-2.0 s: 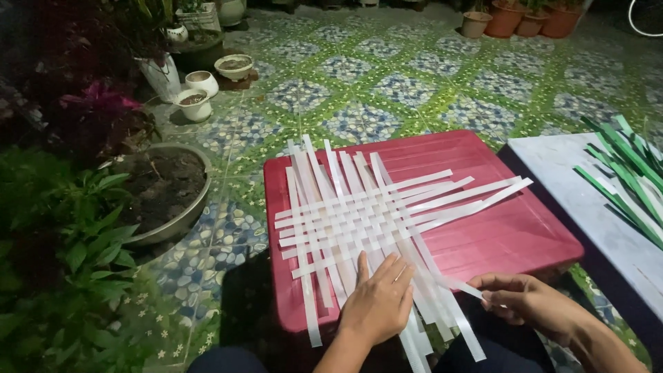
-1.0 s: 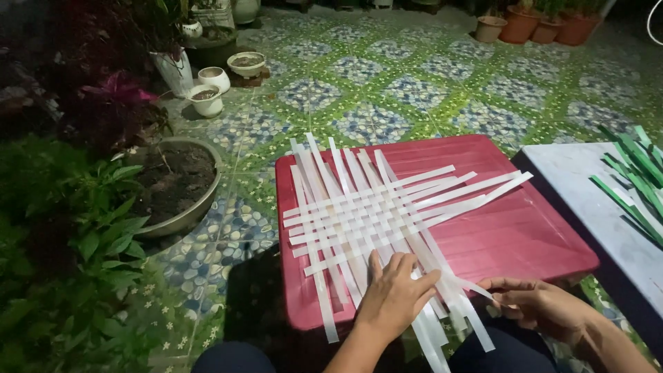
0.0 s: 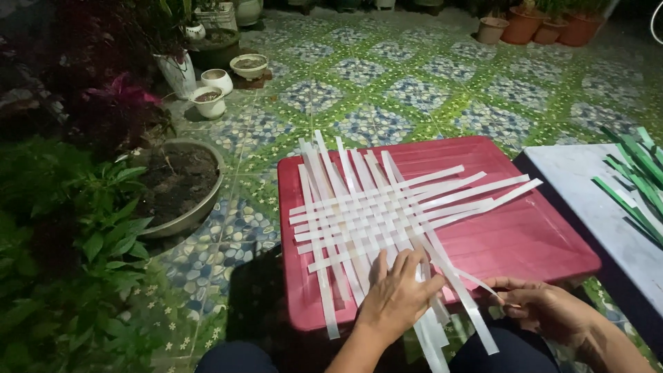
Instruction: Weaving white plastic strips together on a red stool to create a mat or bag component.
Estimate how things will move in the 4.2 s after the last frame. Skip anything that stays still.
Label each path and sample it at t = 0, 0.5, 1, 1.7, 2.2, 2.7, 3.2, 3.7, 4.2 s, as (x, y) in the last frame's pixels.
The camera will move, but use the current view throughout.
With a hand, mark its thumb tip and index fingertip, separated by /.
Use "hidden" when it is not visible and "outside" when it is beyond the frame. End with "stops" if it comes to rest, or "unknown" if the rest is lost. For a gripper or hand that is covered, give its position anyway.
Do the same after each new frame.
single white plastic strip: (484, 286) (472, 287) (602, 319) (490, 295) (462, 285) (580, 299) (569, 303) (516, 270) (475, 221)
left hand: (429, 296)/(434, 282) (433, 292)/(426, 297) (432, 298)/(423, 299) (445, 297)/(435, 279) (457, 312)/(434, 275) (449, 312)/(428, 307) (445, 300)/(425, 308) (328, 208)/(307, 182) (372, 208)/(355, 188)
right hand: (502, 303)/(482, 288) (484, 292)/(472, 286) (483, 276)/(472, 266) (499, 299)/(496, 296) (469, 286)/(457, 283) (453, 273)/(446, 270) (443, 278)/(441, 279) (532, 282)/(528, 278) (487, 230)/(482, 226)

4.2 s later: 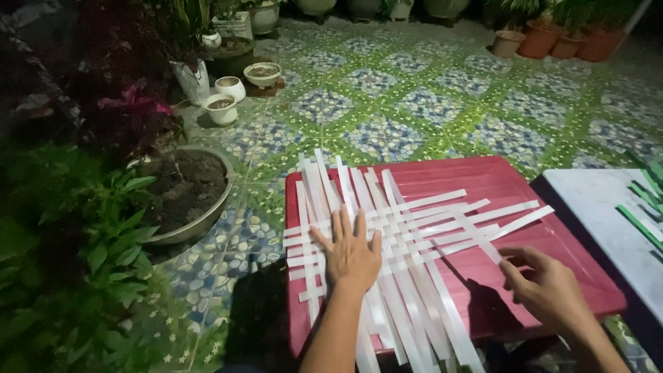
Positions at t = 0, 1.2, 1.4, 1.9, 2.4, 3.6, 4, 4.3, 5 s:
single white plastic strip: (489, 250) (510, 264) (527, 267) (510, 265) (519, 274) (488, 260) (482, 258) (472, 261) (463, 246)
right hand: (502, 261)/(496, 256) (522, 280)/(522, 276) (538, 285)/(540, 284) (520, 279)/(516, 270) (526, 286)/(524, 274) (500, 270)/(496, 261) (493, 267)/(487, 261) (481, 271)/(476, 261) (471, 254)/(466, 248)

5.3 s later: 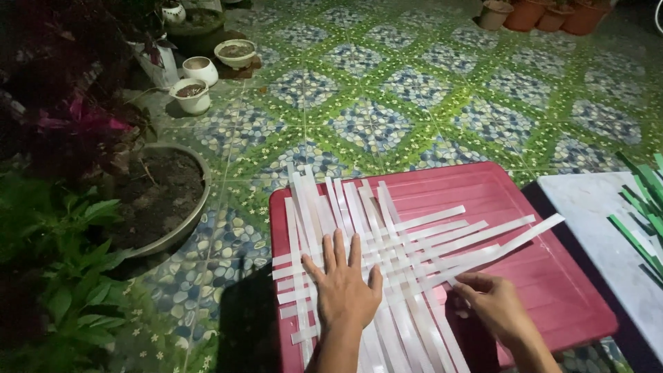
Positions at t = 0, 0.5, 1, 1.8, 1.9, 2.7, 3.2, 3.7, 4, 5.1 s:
single white plastic strip: (452, 280) (437, 278) (434, 274) (431, 276) (433, 276) (437, 275) (448, 282) (441, 273) (433, 276) (430, 271)
right hand: (452, 284)/(450, 284) (439, 295)/(448, 297) (425, 247)/(423, 227) (432, 241)/(424, 229) (435, 240)/(425, 228) (416, 227)/(412, 232) (435, 218)/(431, 223) (413, 189)/(406, 192) (403, 178)/(402, 181) (443, 289)/(414, 219)

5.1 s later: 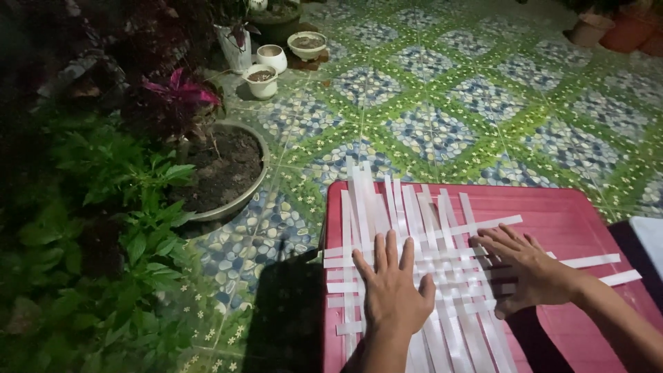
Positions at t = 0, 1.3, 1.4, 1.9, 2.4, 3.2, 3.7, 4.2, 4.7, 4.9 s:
single white plastic strip: (487, 294) (481, 298) (482, 298) (477, 297) stops
right hand: (499, 317)/(478, 236) (490, 319)/(471, 226) (489, 320)/(470, 226) (489, 319)/(467, 227) (487, 319)/(467, 227) (486, 298)/(451, 237) (486, 296)/(450, 236) (486, 271)/(452, 234) (487, 273)/(451, 239) (488, 295)/(453, 237)

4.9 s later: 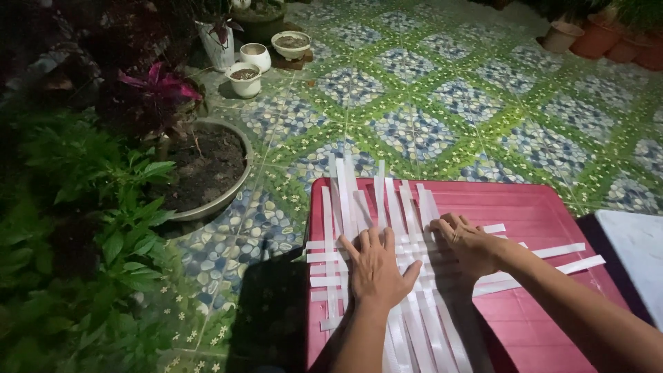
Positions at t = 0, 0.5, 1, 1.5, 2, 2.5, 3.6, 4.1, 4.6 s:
single white plastic strip: (454, 289) (452, 289) (452, 289) (453, 289) (460, 294) (467, 303) (460, 301) (457, 308) (454, 306)
left hand: (422, 260)/(389, 232) (424, 263)/(392, 231) (423, 263)/(394, 232) (424, 262)/(393, 233) (437, 302)/(394, 230) (421, 318)/(395, 240) (419, 321)/(391, 235) (413, 317)/(391, 247) (410, 314)/(390, 242)
right hand: (465, 286)/(432, 231) (463, 301)/(430, 226) (461, 302)/(430, 232) (462, 303)/(430, 235) (460, 305)/(434, 239) (461, 308)/(434, 243) (444, 284)/(430, 244) (446, 291)/(429, 243) (457, 298)/(433, 238)

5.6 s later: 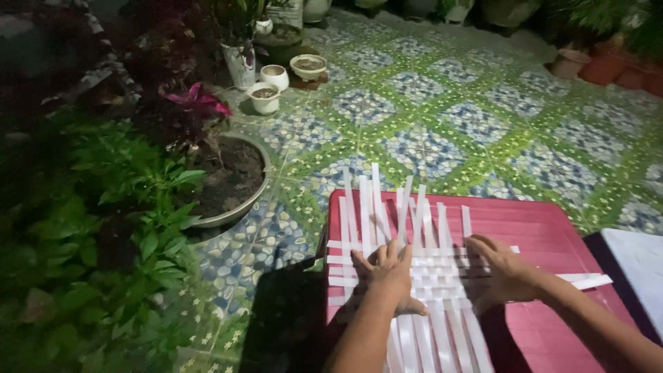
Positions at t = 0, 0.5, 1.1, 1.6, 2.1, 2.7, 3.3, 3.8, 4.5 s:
single white plastic strip: (471, 306) (466, 300) (473, 302) (484, 310) (486, 316) stops
left hand: (430, 317)/(409, 243) (427, 316)/(407, 244) (427, 316)/(407, 243) (430, 308)/(408, 247) (427, 286)/(418, 258) (396, 257)/(369, 223) (346, 262)/(335, 241) (346, 267)/(333, 245) (338, 277)/(332, 251)
right hand: (478, 318)/(465, 240) (477, 321)/(460, 242) (472, 322)/(452, 242) (475, 321)/(452, 245) (490, 301)/(487, 245) (420, 284)/(425, 241) (363, 327)/(365, 246) (363, 320)/(366, 247) (349, 329)/(337, 237)

